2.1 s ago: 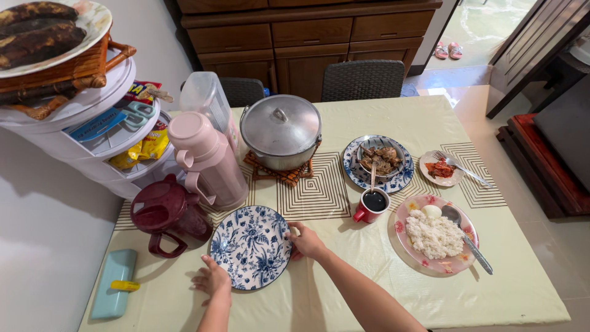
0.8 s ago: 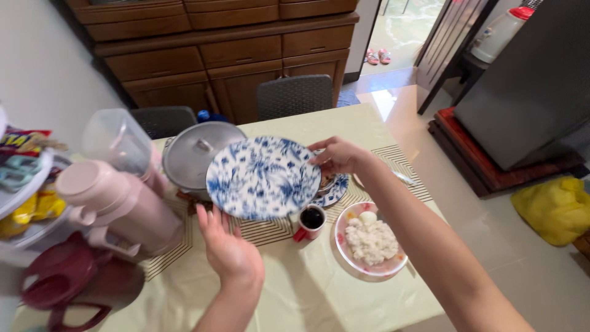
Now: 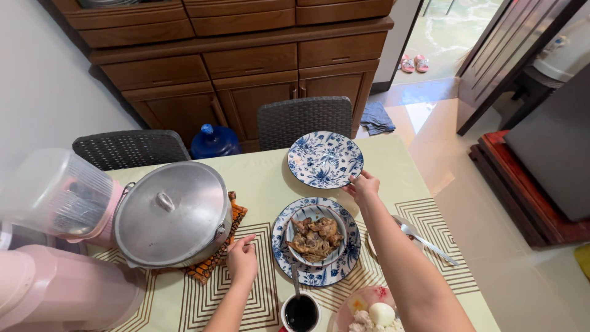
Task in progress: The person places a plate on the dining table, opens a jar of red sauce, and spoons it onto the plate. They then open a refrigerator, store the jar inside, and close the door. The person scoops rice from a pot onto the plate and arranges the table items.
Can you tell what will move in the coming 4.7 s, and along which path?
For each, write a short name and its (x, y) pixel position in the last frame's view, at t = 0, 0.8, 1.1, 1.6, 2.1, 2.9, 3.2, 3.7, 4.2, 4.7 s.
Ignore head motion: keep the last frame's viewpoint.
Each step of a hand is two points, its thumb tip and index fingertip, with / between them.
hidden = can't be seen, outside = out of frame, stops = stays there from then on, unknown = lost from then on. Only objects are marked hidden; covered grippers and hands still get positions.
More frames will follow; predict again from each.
left hand: (251, 243)/(254, 235) (278, 253)/(272, 240) (274, 254)/(269, 242) (263, 259)/(260, 250) (271, 305)/(278, 316) (278, 317)/outside (274, 324)/outside outside outside outside
right hand: (352, 176)/(356, 170) (348, 185)/(352, 176) (349, 185)/(356, 176) (355, 185)/(361, 178) (426, 285)/(417, 283) (428, 297)/(422, 295) (420, 262)/(416, 260) (415, 255)/(413, 256) (424, 281)/(430, 285) outside/(470, 320)

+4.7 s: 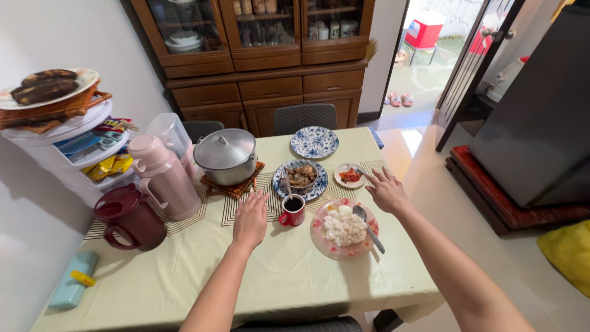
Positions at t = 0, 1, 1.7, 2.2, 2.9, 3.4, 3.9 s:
left hand: (266, 207)/(267, 196) (328, 191)/(318, 178) (326, 202)/(315, 189) (318, 215)/(308, 202) (325, 215)/(309, 198) (310, 224)/(295, 209) (286, 243)/(267, 228)
right hand: (368, 187)/(367, 173) (396, 163)/(393, 145) (399, 169)/(397, 152) (403, 182)/(399, 167) (397, 180)/(395, 164) (379, 179)/(373, 166) (356, 186)/(348, 174)

